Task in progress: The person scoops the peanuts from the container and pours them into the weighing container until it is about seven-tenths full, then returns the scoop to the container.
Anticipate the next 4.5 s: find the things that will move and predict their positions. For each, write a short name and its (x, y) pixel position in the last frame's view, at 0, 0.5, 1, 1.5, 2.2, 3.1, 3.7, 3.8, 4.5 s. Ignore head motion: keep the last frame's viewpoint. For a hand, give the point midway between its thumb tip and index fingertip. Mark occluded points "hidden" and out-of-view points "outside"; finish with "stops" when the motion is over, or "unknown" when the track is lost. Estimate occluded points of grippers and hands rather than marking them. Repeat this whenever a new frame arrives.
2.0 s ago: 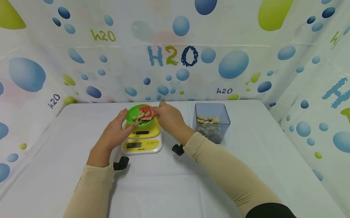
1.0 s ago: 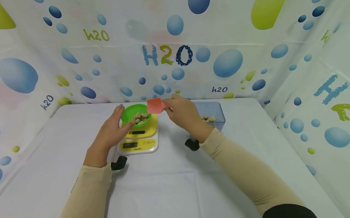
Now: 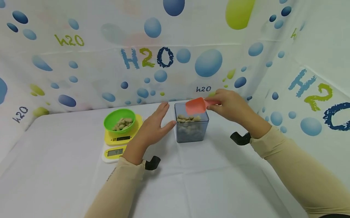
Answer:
pink plastic scoop: (199, 106) (199, 115) (194, 118) (190, 116) (192, 115) (198, 113) (195, 105) (192, 103) (148, 103)
left hand: (168, 113) (176, 114) (175, 114) (175, 114) (176, 114) (175, 114) (160, 111) (155, 111) (111, 114)
right hand: (201, 105) (199, 112) (194, 117) (190, 116) (194, 113) (202, 112) (198, 103) (196, 102) (153, 101)

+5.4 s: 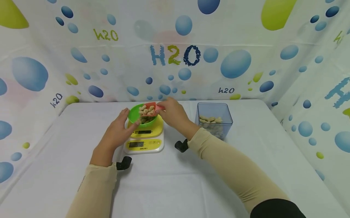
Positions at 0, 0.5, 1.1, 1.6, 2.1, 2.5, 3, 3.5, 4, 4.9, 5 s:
pink plastic scoop: (152, 110) (153, 107) (158, 105) (174, 103) (211, 101) (219, 110) (222, 112) (218, 118) (216, 120) (219, 123) (219, 122)
right hand: (151, 109) (153, 106) (158, 102) (175, 103) (214, 102) (223, 109) (222, 110) (221, 116) (217, 120) (220, 119) (221, 119)

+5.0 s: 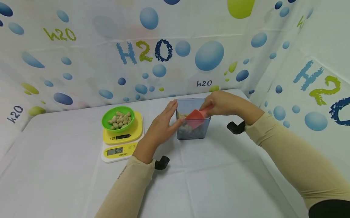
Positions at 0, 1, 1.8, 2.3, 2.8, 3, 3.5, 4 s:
pink plastic scoop: (196, 118) (193, 114) (188, 112) (187, 110) (192, 108) (195, 106) (185, 99) (146, 106)
right hand: (198, 115) (196, 113) (191, 114) (189, 112) (196, 107) (200, 106) (188, 100) (149, 106)

